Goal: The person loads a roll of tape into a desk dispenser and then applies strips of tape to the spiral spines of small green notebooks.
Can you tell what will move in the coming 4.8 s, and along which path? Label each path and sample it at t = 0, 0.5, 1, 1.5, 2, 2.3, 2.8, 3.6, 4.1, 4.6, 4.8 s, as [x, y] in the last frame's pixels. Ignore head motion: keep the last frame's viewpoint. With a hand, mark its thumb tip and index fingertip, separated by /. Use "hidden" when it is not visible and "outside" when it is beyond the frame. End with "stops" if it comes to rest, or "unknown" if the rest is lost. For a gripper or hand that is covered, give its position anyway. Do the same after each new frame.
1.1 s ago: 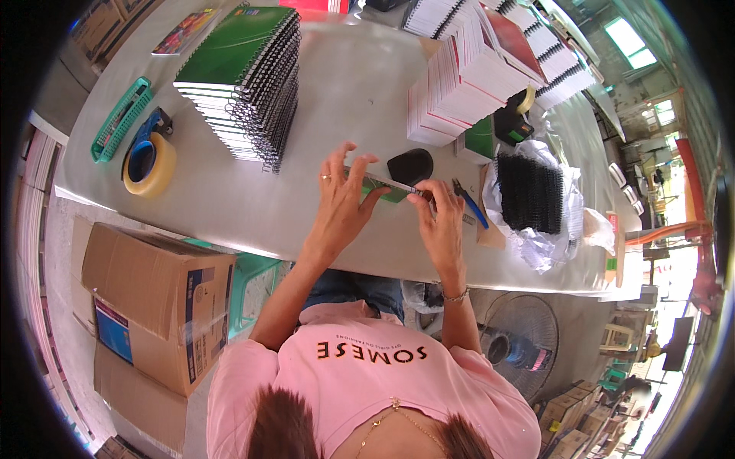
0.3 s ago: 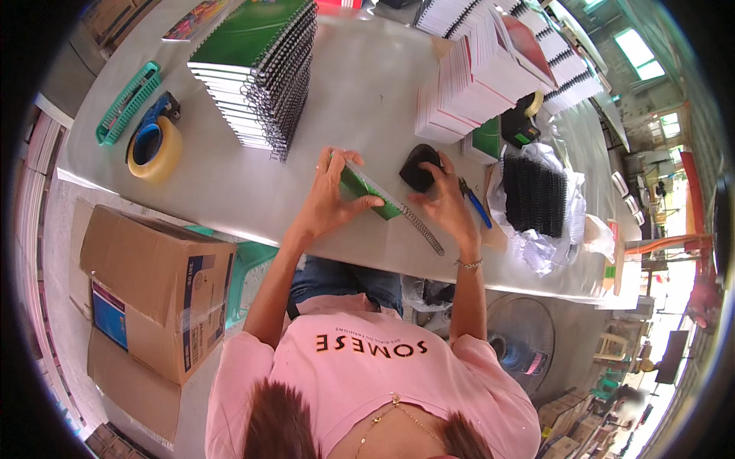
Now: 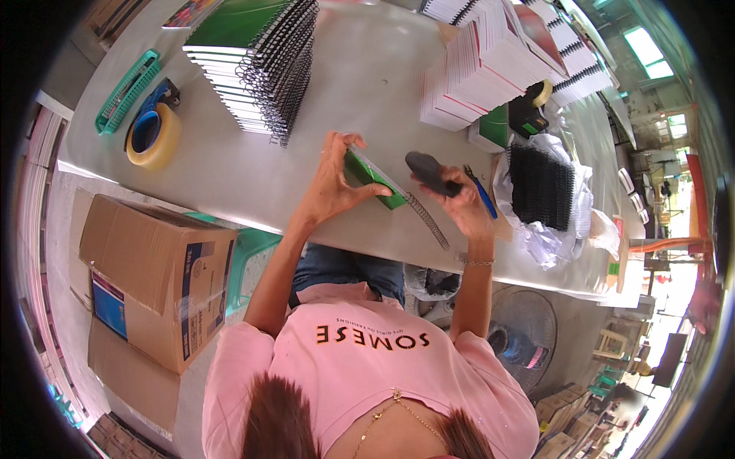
small green spiral notebook: [374, 179] [374, 179] [374, 176] [372, 178] [376, 182] [376, 184] [383, 184] [396, 184] [389, 184] [383, 179] [379, 161]
black rubber pad: [431, 172] [419, 181] [433, 175] [413, 191] [411, 198] [404, 197] [405, 161] [389, 156] stops
blue-handled pliers: [480, 190] [480, 190] [480, 190] [480, 190] [480, 190] [480, 190] [480, 190] [450, 211] [373, 225] [400, 256] [395, 237]
left hand: [388, 192]/[360, 143] [385, 195]/[357, 147] [387, 198]/[356, 130] [385, 202]/[356, 128] [389, 209]/[364, 140] [388, 209]/[363, 140] [393, 204]/[368, 140] [376, 177]/[375, 167] [361, 191]/[376, 171] [364, 198]/[384, 176] [366, 177]/[379, 155]
right hand: [437, 201]/[428, 179] [420, 213]/[422, 200] [426, 193]/[437, 182] [421, 216]/[422, 204] [434, 232]/[425, 213] [419, 232]/[416, 212] [408, 181]/[409, 163] [432, 219]/[458, 188] [367, 245]/[384, 201] [404, 261]/[395, 216] [407, 234]/[379, 205]

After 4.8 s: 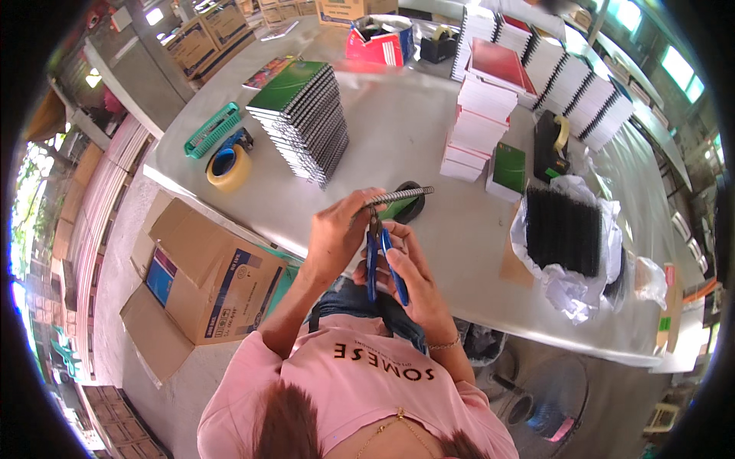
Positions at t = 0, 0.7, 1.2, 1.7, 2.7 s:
small green spiral notebook: [394, 203] [270, 78] [279, 79] [282, 80] [286, 85]
blue-handled pliers: [380, 252] [451, 215] [454, 213] [455, 215] [459, 221]
left hand: [368, 207]/[375, 188] [239, 72]/[233, 79] [247, 81]/[243, 81] [251, 85]/[247, 86] [244, 180]/[244, 173]
right hand: [390, 251]/[378, 231] [444, 218]/[451, 202] [447, 216]/[451, 200] [448, 215]/[452, 200] [468, 211]/[471, 205]

